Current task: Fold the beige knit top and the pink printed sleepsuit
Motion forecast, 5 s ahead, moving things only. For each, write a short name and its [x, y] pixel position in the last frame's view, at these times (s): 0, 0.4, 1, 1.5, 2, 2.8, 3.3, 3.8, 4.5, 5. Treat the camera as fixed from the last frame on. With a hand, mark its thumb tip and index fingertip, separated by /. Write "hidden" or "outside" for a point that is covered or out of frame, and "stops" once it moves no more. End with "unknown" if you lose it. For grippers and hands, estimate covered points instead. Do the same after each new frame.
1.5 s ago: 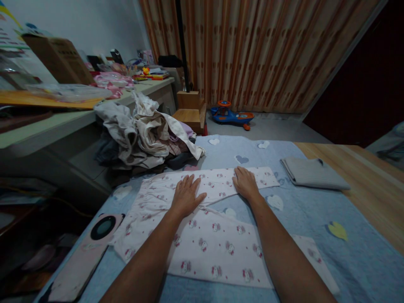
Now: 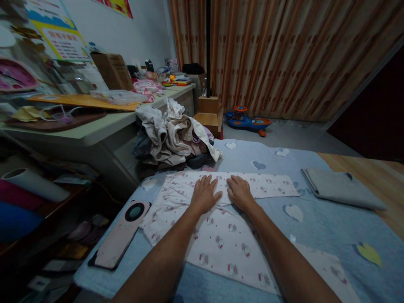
left hand: [221, 193]/[217, 180] [208, 185]/[207, 176] [220, 207]/[220, 202] [214, 203]/[216, 205] [214, 200]/[215, 203] [184, 182]/[184, 180] [190, 186]/[187, 176] stops
right hand: [231, 189]/[228, 180] [228, 189]/[227, 180] [229, 190]/[227, 182] [224, 199]/[221, 190] [234, 201]/[224, 189] [234, 188]/[231, 185] [234, 188]/[239, 178] [239, 185]/[246, 176] [258, 186]/[265, 177] [246, 186]/[249, 176]

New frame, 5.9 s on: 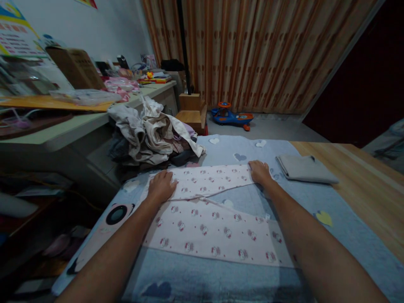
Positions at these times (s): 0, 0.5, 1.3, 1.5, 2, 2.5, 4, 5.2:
pink printed pajama pants: [205, 211] [206, 210] [208, 212] [210, 212] [216, 213] [217, 223] [211, 225] [207, 225]
left hand: [175, 181]/[172, 174] [172, 174]/[173, 169] [168, 172]/[171, 170] [171, 173]/[175, 165] [158, 179]/[163, 176] [148, 215]/[153, 209] [145, 229]/[145, 229] [135, 244]/[143, 234]
right hand: [253, 168]/[248, 165] [257, 169]/[255, 168] [269, 166]/[266, 166] [274, 168]/[270, 167] [288, 181]/[284, 180] [310, 212]/[303, 209] [307, 248]/[298, 232] [304, 248]/[300, 235]

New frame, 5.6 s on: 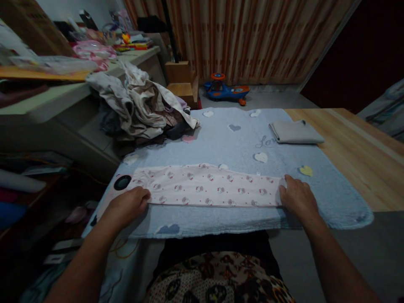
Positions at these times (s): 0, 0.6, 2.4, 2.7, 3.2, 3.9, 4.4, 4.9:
pink printed pajama pants: [208, 187] [212, 188] [204, 157] [202, 157] [200, 156] [201, 156] [201, 155] [204, 154]
left hand: [146, 200]/[149, 200] [161, 176]/[165, 167] [139, 148]/[136, 139] [140, 150]/[140, 142] [198, 172]/[200, 164] [195, 169]/[198, 170] [201, 171]/[203, 169] [208, 167]/[209, 168]
right hand: [282, 185]/[284, 179] [280, 184]/[281, 181] [271, 140]/[270, 142] [261, 146]/[261, 145] [262, 144]/[264, 140] [263, 148]/[265, 145] [260, 146]/[258, 142] [244, 167]/[237, 164]

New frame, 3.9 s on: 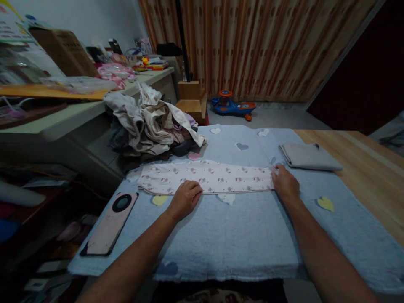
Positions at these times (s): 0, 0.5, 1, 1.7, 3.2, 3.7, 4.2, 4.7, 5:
left hand: [200, 193]/[203, 193] [206, 195]/[208, 193] [214, 191]/[215, 191] [214, 190]/[215, 192] [236, 202]/[236, 185] [237, 205]/[239, 190] stops
right hand: [274, 172]/[276, 168] [271, 171]/[268, 165] [254, 193]/[245, 189] [247, 190]/[243, 190] [256, 184]/[252, 175] [247, 185]/[246, 172] [248, 183]/[254, 171] [252, 180]/[260, 170] [239, 177]/[244, 165]

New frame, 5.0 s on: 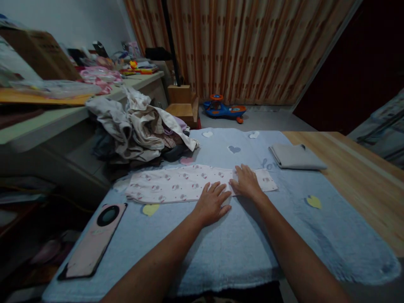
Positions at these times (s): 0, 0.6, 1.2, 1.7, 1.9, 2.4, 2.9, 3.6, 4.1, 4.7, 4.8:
left hand: [230, 208]/[231, 194] [202, 187]/[194, 176] [162, 187]/[161, 180] [175, 192]/[169, 179] [181, 191]/[174, 177] [194, 193]/[200, 187] [199, 200]/[203, 199] [194, 172]/[196, 163] [193, 172]/[197, 170] stops
right hand: [232, 180]/[236, 167] [226, 178]/[228, 169] [226, 178]/[229, 169] [226, 178]/[229, 170] [226, 178]/[229, 169] [227, 178]/[229, 169] [226, 178]/[229, 169] [227, 178]/[229, 170] [223, 176]/[222, 165] [213, 174]/[210, 171] [212, 174]/[209, 169]

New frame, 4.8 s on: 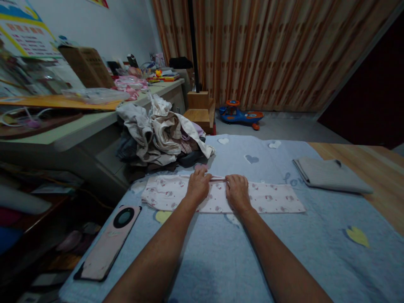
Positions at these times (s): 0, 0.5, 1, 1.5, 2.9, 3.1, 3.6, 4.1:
left hand: [206, 182]/[211, 178] [209, 185]/[215, 184] [202, 180]/[205, 179] [203, 180]/[208, 175] [199, 179]/[203, 179] [203, 182]/[204, 180] [206, 179]/[199, 178] [201, 178]/[203, 174]
right hand: [228, 184]/[224, 179] [227, 186]/[224, 185] stops

